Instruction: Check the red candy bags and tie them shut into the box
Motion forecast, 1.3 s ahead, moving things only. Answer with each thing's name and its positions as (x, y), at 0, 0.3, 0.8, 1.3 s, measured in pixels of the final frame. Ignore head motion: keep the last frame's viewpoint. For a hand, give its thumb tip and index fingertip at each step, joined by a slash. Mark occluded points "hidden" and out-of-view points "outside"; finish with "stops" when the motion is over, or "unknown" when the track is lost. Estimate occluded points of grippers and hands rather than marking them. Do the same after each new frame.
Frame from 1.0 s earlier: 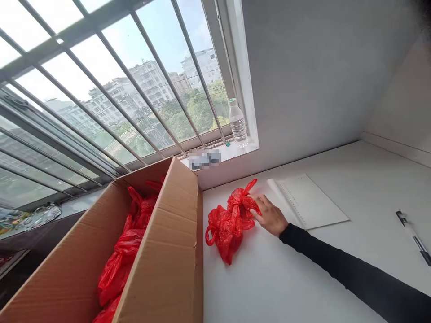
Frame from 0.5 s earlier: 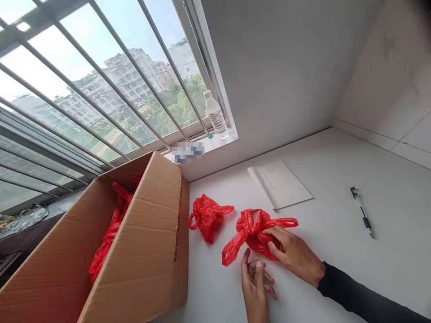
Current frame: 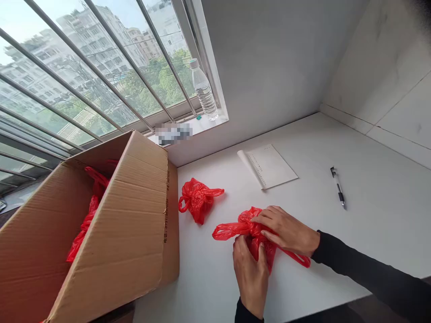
left hand: (260, 241)/(255, 234) (242, 245)/(248, 244) (233, 246)/(238, 249) (223, 241)/(224, 240)
right hand: (266, 229)/(252, 225) (276, 224)/(276, 230) (280, 213)/(279, 219) (285, 205)/(284, 209)

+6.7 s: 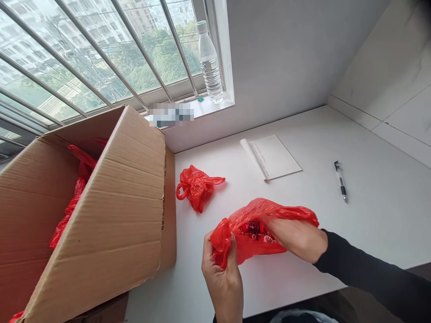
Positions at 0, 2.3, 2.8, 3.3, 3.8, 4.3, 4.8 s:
red plastic candy bag: (259, 231) hidden (275, 247) (264, 239) (267, 240) (266, 238) (263, 239)

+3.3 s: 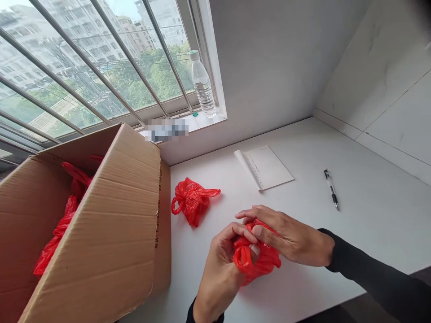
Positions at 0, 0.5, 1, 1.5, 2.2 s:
left hand: (265, 252)/(254, 245) (242, 238)/(250, 229) (240, 258)/(241, 233) (238, 266)/(233, 242) (250, 250)/(245, 226)
right hand: (254, 231)/(239, 223) (252, 230)/(246, 234) (267, 223)/(264, 227) (275, 217)/(272, 219) (257, 244)/(244, 228)

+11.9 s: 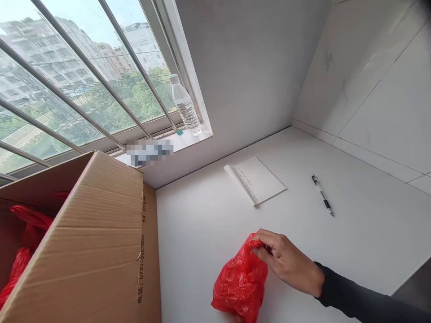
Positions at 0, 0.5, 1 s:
red plastic candy bag: (241, 283) (249, 278) (252, 282)
right hand: (252, 243)/(254, 259) (266, 221)/(258, 228) (274, 253)/(264, 251)

